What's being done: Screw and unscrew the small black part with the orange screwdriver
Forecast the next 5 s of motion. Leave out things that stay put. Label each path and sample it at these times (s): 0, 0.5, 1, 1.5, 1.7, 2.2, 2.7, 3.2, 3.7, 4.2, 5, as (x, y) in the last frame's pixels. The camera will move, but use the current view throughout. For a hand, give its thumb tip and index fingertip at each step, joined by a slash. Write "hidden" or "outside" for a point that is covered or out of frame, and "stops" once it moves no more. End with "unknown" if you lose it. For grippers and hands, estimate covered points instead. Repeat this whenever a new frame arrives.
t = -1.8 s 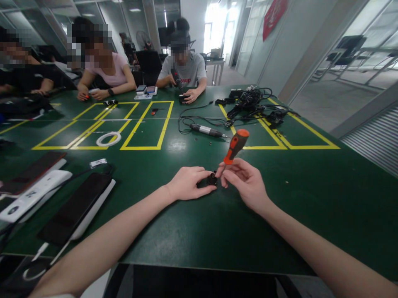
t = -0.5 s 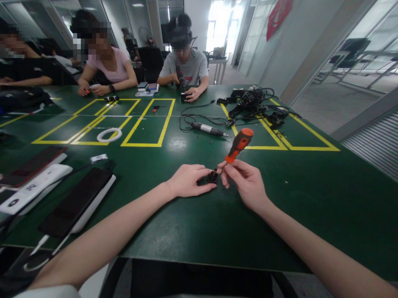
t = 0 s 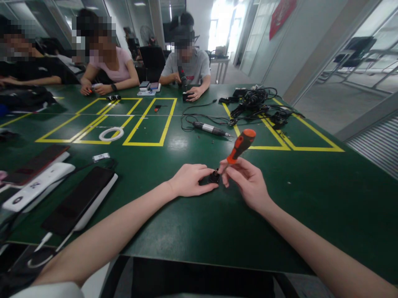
orange and black screwdriver: (237, 151) (233, 152) (235, 147) (237, 154) (237, 152) (238, 150) (237, 149) (237, 152) (240, 160) (239, 167) (244, 155)
right hand: (226, 168)/(221, 166) (225, 168)/(220, 169) (227, 168)/(222, 164) (224, 169)/(223, 166) (224, 167)/(224, 170) (227, 166)/(222, 168) (227, 166)/(222, 167) (227, 167)/(221, 169) (226, 170)/(223, 173) (222, 175)/(223, 179) (229, 166)/(225, 170)

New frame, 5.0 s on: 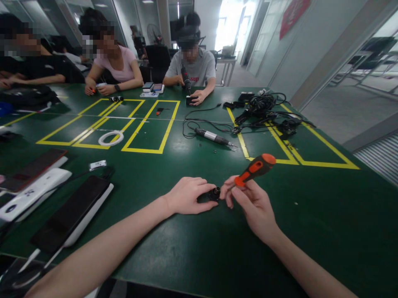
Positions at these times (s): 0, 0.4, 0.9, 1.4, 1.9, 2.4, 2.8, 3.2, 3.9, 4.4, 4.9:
right hand: (230, 187)/(226, 188) (222, 191)/(227, 194) (227, 187)/(229, 191) (225, 189)/(227, 193) (224, 189)/(227, 195) (224, 190)/(226, 195) (224, 191)/(225, 192) (227, 188)/(227, 189) (228, 187)/(226, 190) (225, 189)/(227, 194) (230, 188)/(222, 191)

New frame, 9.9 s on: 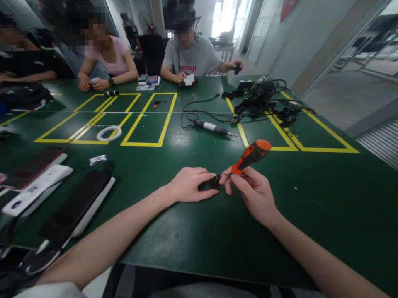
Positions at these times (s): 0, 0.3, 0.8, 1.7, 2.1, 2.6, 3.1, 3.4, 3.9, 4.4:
orange and black screwdriver: (245, 161) (242, 165) (243, 163) (242, 164) (247, 158) (244, 171) (247, 163) (240, 161) (239, 156) (238, 156)
right hand: (231, 174)/(226, 177) (227, 176)/(226, 183) (230, 174)/(224, 181) (230, 176)/(225, 181) (234, 172)/(224, 176) (221, 181)/(227, 183) (227, 178)/(227, 175) (228, 175)/(224, 180) stops

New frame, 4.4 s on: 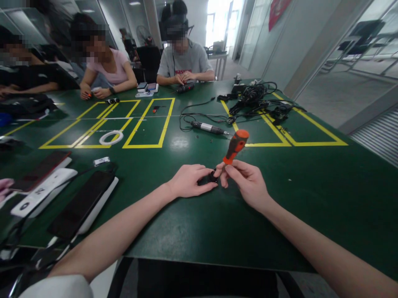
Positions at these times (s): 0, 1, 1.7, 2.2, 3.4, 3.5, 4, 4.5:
orange and black screwdriver: (233, 151) (218, 156) (215, 158) (215, 158) (215, 158) (215, 158) (202, 156) (205, 153)
small black plastic housing: (209, 178) (211, 178) (204, 166) (212, 172) (211, 164) stops
metal spindle with round base: hidden hidden hidden (223, 168) (240, 144) (230, 151) (224, 162) (221, 162)
left hand: (216, 185)/(210, 180) (215, 187)/(208, 182) (216, 173)/(202, 175) (218, 183)/(215, 162) (203, 167)/(208, 158) (203, 168)/(210, 159) (200, 166)/(200, 166) (202, 168)/(207, 160)
right hand: (224, 167)/(218, 171) (229, 156)/(227, 159) (215, 173)/(209, 164) (221, 165)/(221, 161) (240, 147)/(246, 147) (231, 154)/(240, 151) (220, 170)/(230, 160) (218, 172)/(223, 159)

